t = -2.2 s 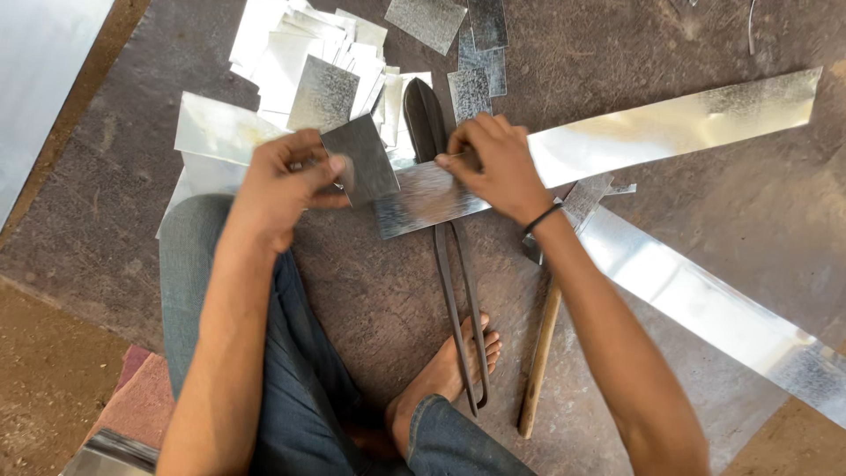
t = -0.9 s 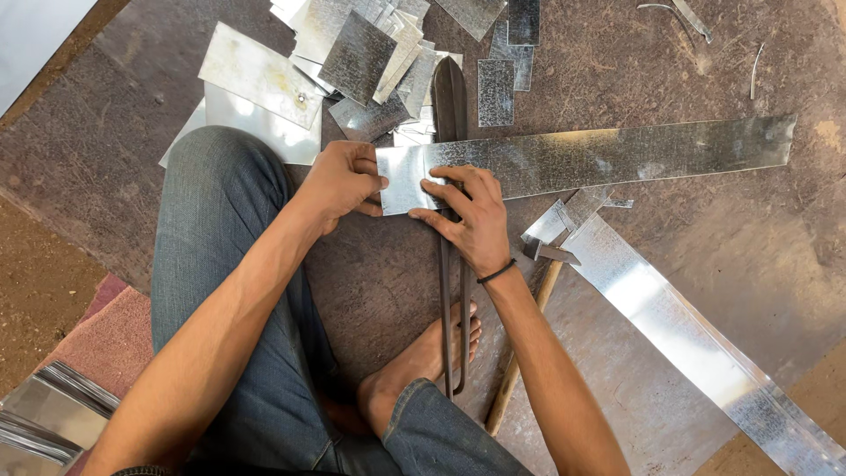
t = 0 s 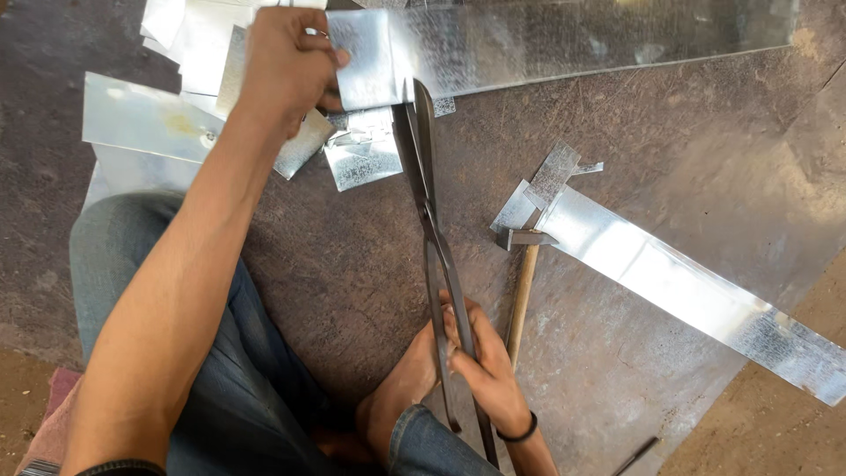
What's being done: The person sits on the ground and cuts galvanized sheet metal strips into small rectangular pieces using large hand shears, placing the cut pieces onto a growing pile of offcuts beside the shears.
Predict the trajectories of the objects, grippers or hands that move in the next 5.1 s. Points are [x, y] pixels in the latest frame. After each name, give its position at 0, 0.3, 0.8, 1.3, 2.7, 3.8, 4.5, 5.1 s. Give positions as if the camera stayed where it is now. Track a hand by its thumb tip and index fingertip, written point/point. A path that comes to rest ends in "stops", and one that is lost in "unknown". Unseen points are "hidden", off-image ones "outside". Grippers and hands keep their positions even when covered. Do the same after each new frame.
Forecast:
large iron hand shears: [431, 231] [431, 212] [428, 209] [415, 215] [406, 227] [406, 227] [436, 239] [426, 205]
long galvanized metal strip: [568, 40] [569, 79] [565, 78] [469, 125] [537, 127] [536, 130] [540, 43] [557, 73]
small rectangular metal template piece: [361, 58] [379, 92] [381, 99] [382, 124] [339, 189] [343, 187] [354, 56] [380, 93]
left hand: [344, 48]/[340, 30] [364, 88]/[362, 73] [363, 94]/[356, 90] [359, 104]/[355, 102] [319, 190]/[319, 179] [331, 193]/[332, 179] [333, 37]/[323, 36] [360, 96]/[355, 77]
right hand: [455, 357]/[447, 302] [451, 331]/[443, 272] [438, 296]/[441, 271] [422, 281]/[429, 296] [367, 224]/[371, 168] [367, 228]/[374, 168] [456, 356]/[444, 296] [451, 329]/[439, 265]

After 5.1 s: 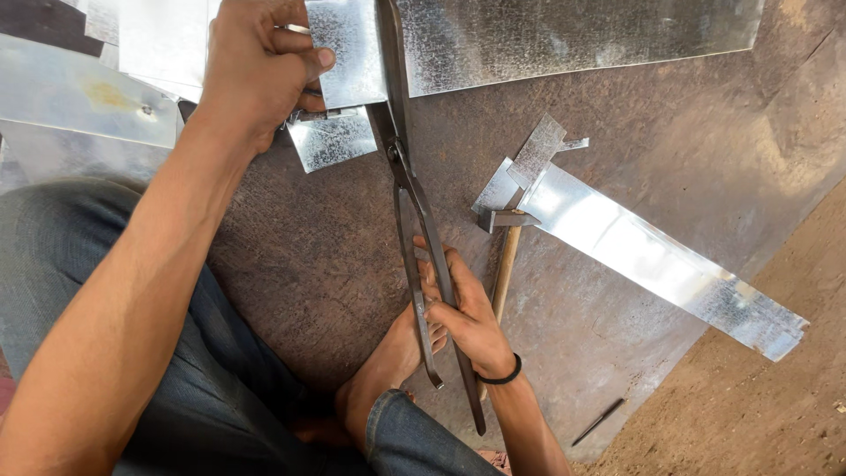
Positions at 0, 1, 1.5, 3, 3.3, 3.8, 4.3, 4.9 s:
large iron hand shears: [403, 182] [392, 206] [382, 197] [382, 197] [382, 197] [410, 205] [414, 206] [407, 182]
long galvanized metal strip: [549, 33] [577, 26] [548, 12] [524, 131] [524, 127] outside outside [530, 38]
small rectangular metal template piece: [348, 52] [316, 28] outside [326, 171] [330, 170] outside outside [352, 51]
left hand: [325, 54]/[317, 30] [283, 30]/outside outside [310, 174]/[311, 157] [312, 169]/[312, 153] outside outside [336, 48]/[331, 41]
right hand: [431, 313]/[418, 246] [392, 266]/[415, 254] [426, 84]/outside [347, 220]/[355, 168] [350, 222]/[363, 174] [431, 309]/[422, 284] [423, 310]/[426, 295] [425, 299]/[426, 269]

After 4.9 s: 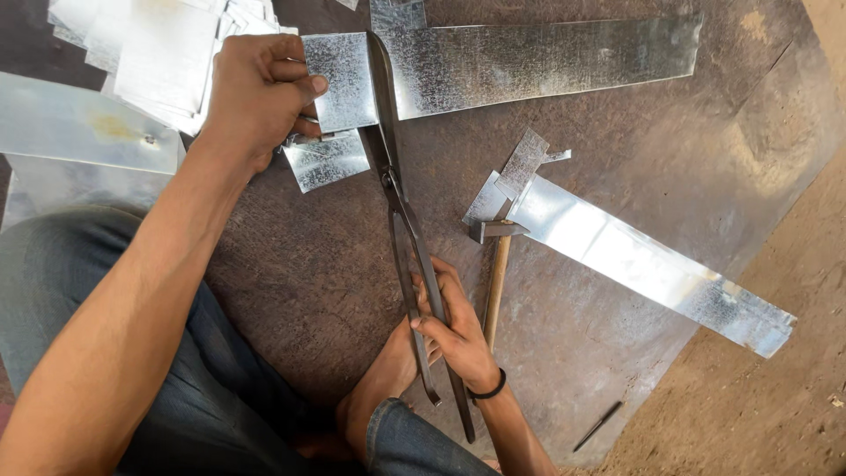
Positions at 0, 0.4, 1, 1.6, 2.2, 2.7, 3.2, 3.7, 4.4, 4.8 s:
large iron hand shears: [397, 205] [394, 206] [377, 212] [377, 214] [377, 214] [377, 214] [377, 214] [377, 205] [399, 228] [395, 211]
long galvanized metal strip: [509, 66] [511, 71] [526, 59] [540, 55] [460, 139] [475, 132] [480, 128] [479, 71] [474, 14] [495, 59]
small rectangular metal template piece: [338, 82] [338, 92] [225, 36] [143, 9] [282, 192] [313, 175] [312, 174] [296, 83] [294, 29] [334, 75]
left hand: [322, 79]/[317, 73] [324, 91]/[316, 84] [198, 38]/[179, 5] [120, 17]/outside [263, 195]/[262, 175] [293, 180]/[295, 163] [294, 183]/[299, 161] [274, 86]/[254, 38] [271, 23]/outside [309, 70]/[308, 38]
right hand: [419, 321]/[419, 291] [407, 296]/[410, 275] [379, 290]/[404, 277] [409, 127]/[419, 34] [333, 195]/[330, 155] [330, 222]/[331, 178] [337, 220]/[341, 176] [380, 286]/[398, 258] [401, 315]/[413, 298] [413, 312]/[415, 279]

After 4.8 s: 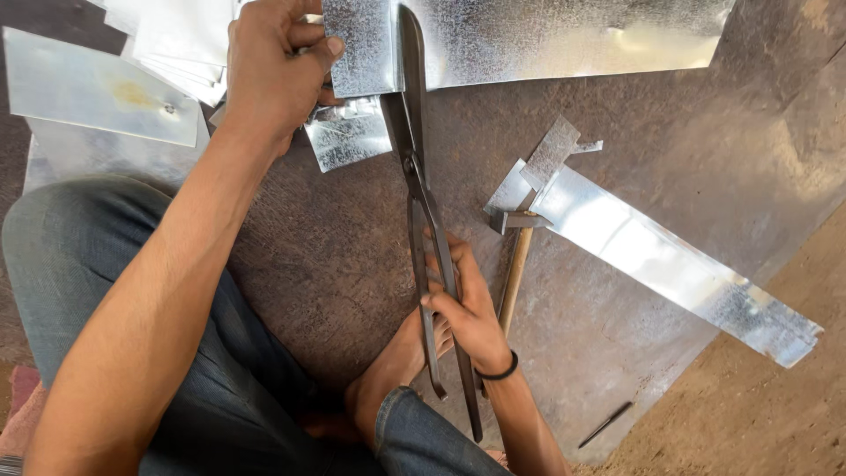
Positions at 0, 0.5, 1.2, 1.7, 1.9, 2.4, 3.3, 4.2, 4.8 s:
large iron hand shears: [418, 193] [418, 184] [414, 212] [370, 198] [370, 212] [370, 212] [370, 212] [370, 212] [411, 201]
long galvanized metal strip: [529, 37] [531, 59] [543, 33] [543, 33] [543, 33] [552, 40] [466, 115] [469, 111] outside
small rectangular metal template piece: [361, 46] [371, 65] [352, 45] outside outside outside [313, 143] [313, 143] outside
left hand: [335, 40]/[336, 6] [351, 58]/[355, 27] [334, 38]/[328, 2] outside outside outside [292, 146]/[293, 132] [297, 148]/[298, 124] outside
right hand: [430, 298]/[434, 265] [422, 276]/[430, 239] [401, 243]/[413, 257] [412, 211]/[440, 198] [446, 138]/[469, 84] [445, 95]/[451, 9] [343, 192]/[351, 142] [346, 191]/[357, 146] [429, 285]/[435, 253]

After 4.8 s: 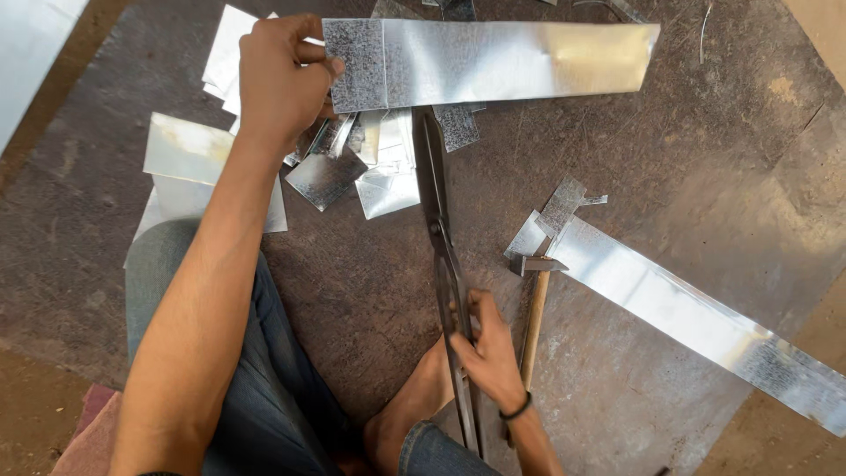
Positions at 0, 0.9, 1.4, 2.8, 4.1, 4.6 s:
large iron hand shears: [443, 251] [444, 239] [439, 246] [426, 256] [429, 246] [443, 254]
long galvanized metal strip: [492, 61] [523, 138] [523, 149] [471, 181] [484, 146] [495, 101]
small rectangular metal template piece: [354, 63] [404, 144] [402, 148] [344, 194] [365, 156] [384, 108]
left hand: [337, 65]/[341, 41] [391, 143]/[393, 127] [389, 138]/[387, 120] [333, 195]/[329, 185] [348, 155]/[338, 123] [368, 90]/[360, 85]
right hand: [456, 332]/[462, 302] [444, 317]/[446, 277] [431, 284]/[429, 305] [384, 205]/[392, 165] [405, 292]/[437, 257] [449, 354]/[447, 301]

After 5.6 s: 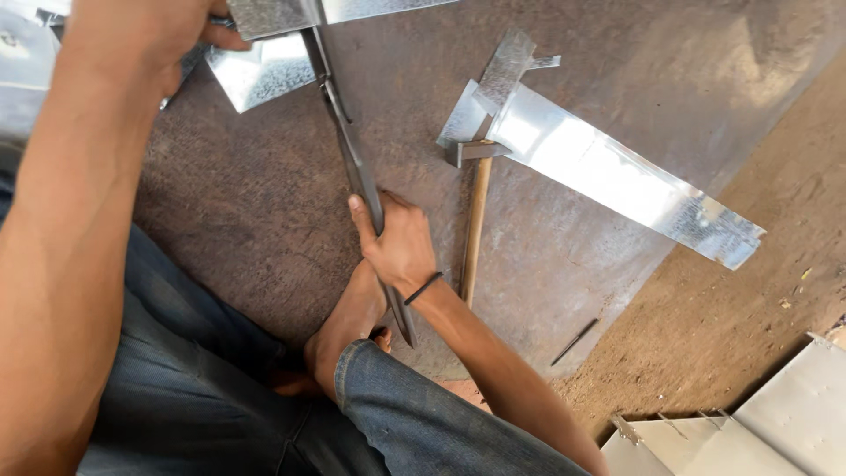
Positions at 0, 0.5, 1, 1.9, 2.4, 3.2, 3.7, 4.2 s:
large iron hand shears: [346, 135] [334, 127] [334, 127] [334, 127] [338, 125] [360, 126] [346, 127] [330, 120]
long galvanized metal strip: [377, 7] outside outside [357, 45] [378, 20] outside outside outside
small rectangular metal template piece: [274, 13] outside outside [228, 91] [248, 55] outside hidden hidden
left hand: outside outside outside [204, 98]/[206, 72] unknown
right hand: [353, 198]/[365, 211] [371, 47]/outside outside [265, 145]/[255, 73] [348, 224]/[364, 198] [380, 253]/[374, 179] [354, 203]/[364, 217] [361, 46]/outside

